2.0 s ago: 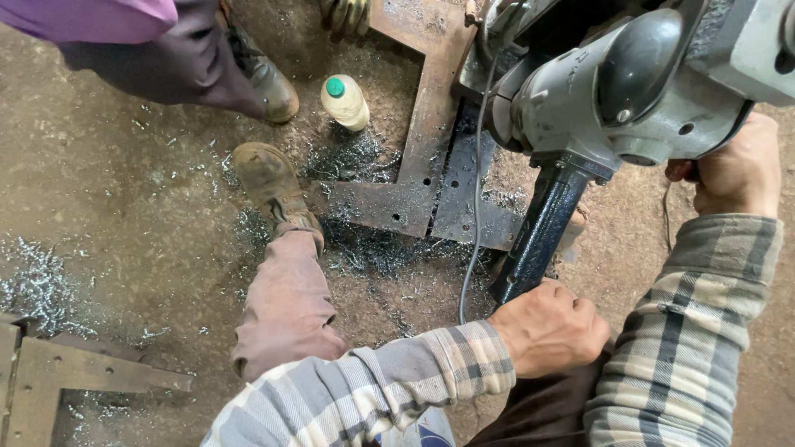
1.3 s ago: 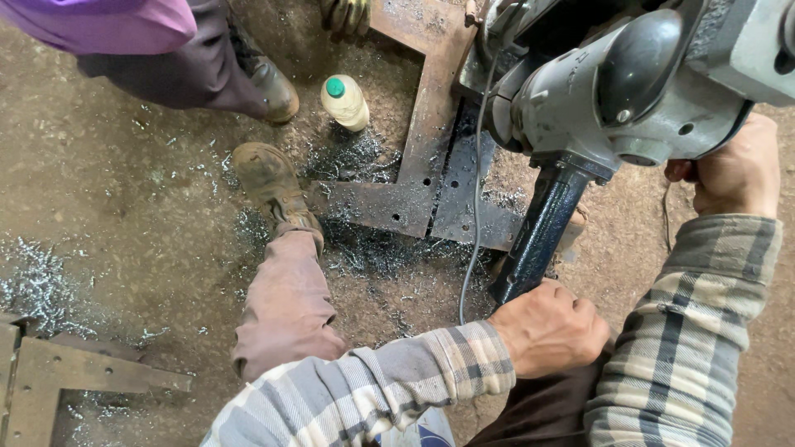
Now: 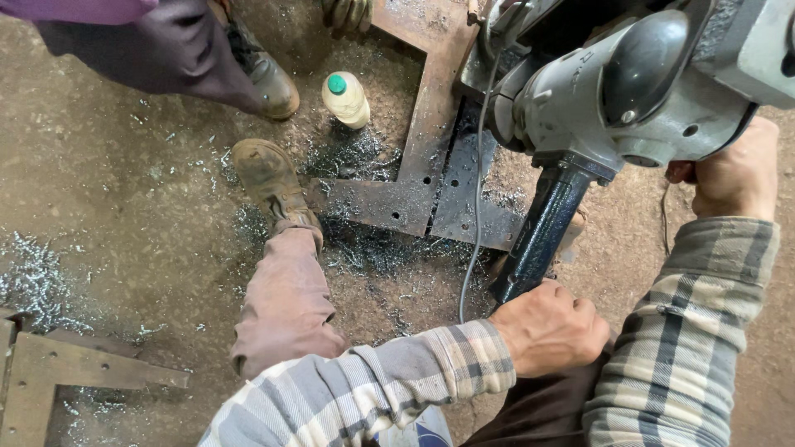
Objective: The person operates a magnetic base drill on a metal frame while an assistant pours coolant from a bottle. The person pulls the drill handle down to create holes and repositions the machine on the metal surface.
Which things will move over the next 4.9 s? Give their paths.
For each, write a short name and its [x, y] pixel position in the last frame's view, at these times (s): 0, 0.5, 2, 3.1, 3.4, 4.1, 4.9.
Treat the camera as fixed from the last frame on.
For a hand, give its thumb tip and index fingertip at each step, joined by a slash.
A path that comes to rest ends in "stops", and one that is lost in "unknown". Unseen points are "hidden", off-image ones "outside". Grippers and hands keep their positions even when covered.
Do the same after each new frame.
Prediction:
grey magnetic base drill: [614, 87] [614, 87] [612, 87] [614, 99] [553, 126] [568, 92] [633, 75]
left hand: [592, 331]/[563, 328] [589, 331]/[564, 328] [594, 332]/[562, 329] [574, 346]/[562, 342] [555, 371]/[545, 361] [597, 380]/[636, 355] [586, 283]/[576, 262]
right hand: [694, 119]/[675, 132] [694, 121]/[676, 135] [701, 114]/[675, 125] [681, 126]/[678, 120] [606, 158]/[600, 167] [625, 123]/[617, 141] [700, 115]/[698, 116]

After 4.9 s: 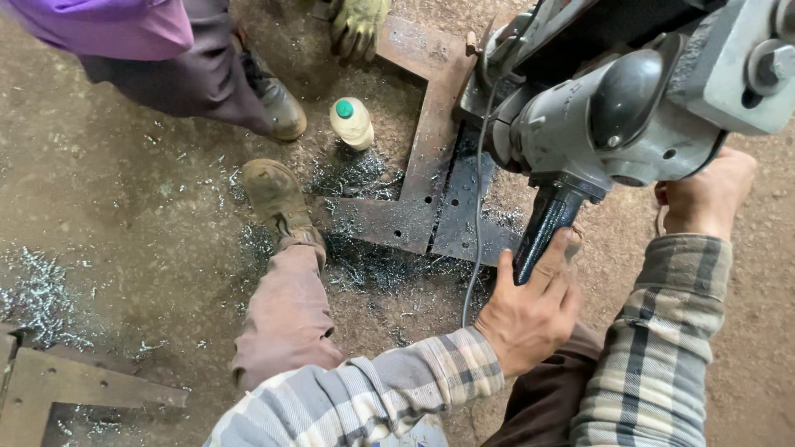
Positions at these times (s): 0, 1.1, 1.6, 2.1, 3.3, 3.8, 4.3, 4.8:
left hand: [573, 299]/[564, 279] [570, 308]/[558, 299] [571, 307]/[559, 299] [570, 304]/[556, 297] stops
right hand: [669, 145]/[667, 146] [674, 148]/[669, 154] [673, 144]/[666, 159] [670, 144]/[666, 154] [666, 145]/[656, 157] stops

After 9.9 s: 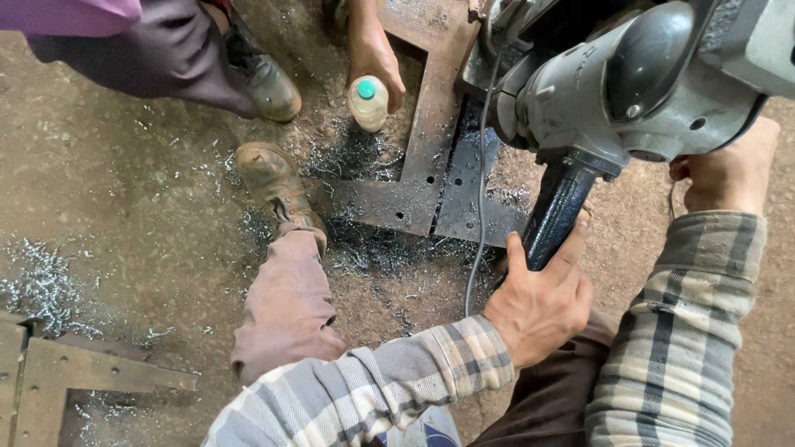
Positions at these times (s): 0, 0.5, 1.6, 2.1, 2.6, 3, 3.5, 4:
grey magnetic base drill: [620, 82] [619, 82] [619, 82] [627, 77] [546, 81] [427, 115] [477, 121] [491, 132]
left hand: [576, 294]/[565, 278] [575, 293]/[565, 277] [582, 291]/[573, 273] [566, 266]/[537, 242] [522, 273]/[495, 258] [459, 282]/[430, 270] [481, 284]/[448, 262] [452, 438]/[444, 382]
right hand: [705, 109]/[686, 117] [702, 108]/[683, 117] [706, 107]/[683, 120] [693, 105]/[678, 120] [588, 127]/[590, 133] [472, 148]/[494, 173] [523, 164]/[530, 180] [539, 159]/[559, 163]

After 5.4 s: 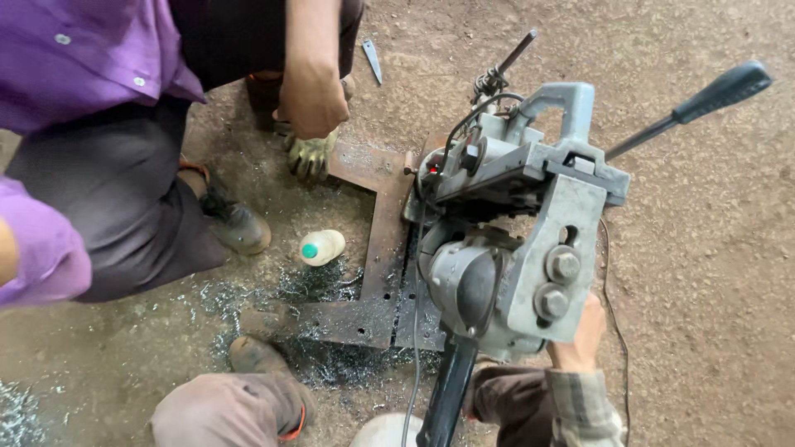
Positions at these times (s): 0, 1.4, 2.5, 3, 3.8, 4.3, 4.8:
grey magnetic base drill: [503, 242] [530, 101] [530, 101] [531, 100] stops
left hand: [430, 421]/[435, 400] [521, 295]/[522, 285] [522, 292]/[513, 290] [522, 293]/[509, 293] [518, 295]/[508, 295] stops
right hand: [542, 293]/[550, 284] [564, 136]/[567, 152] [566, 124]/[574, 152] [566, 122]/[574, 151] [565, 124]/[575, 155] [572, 133]/[573, 155] [565, 124]/[575, 157]

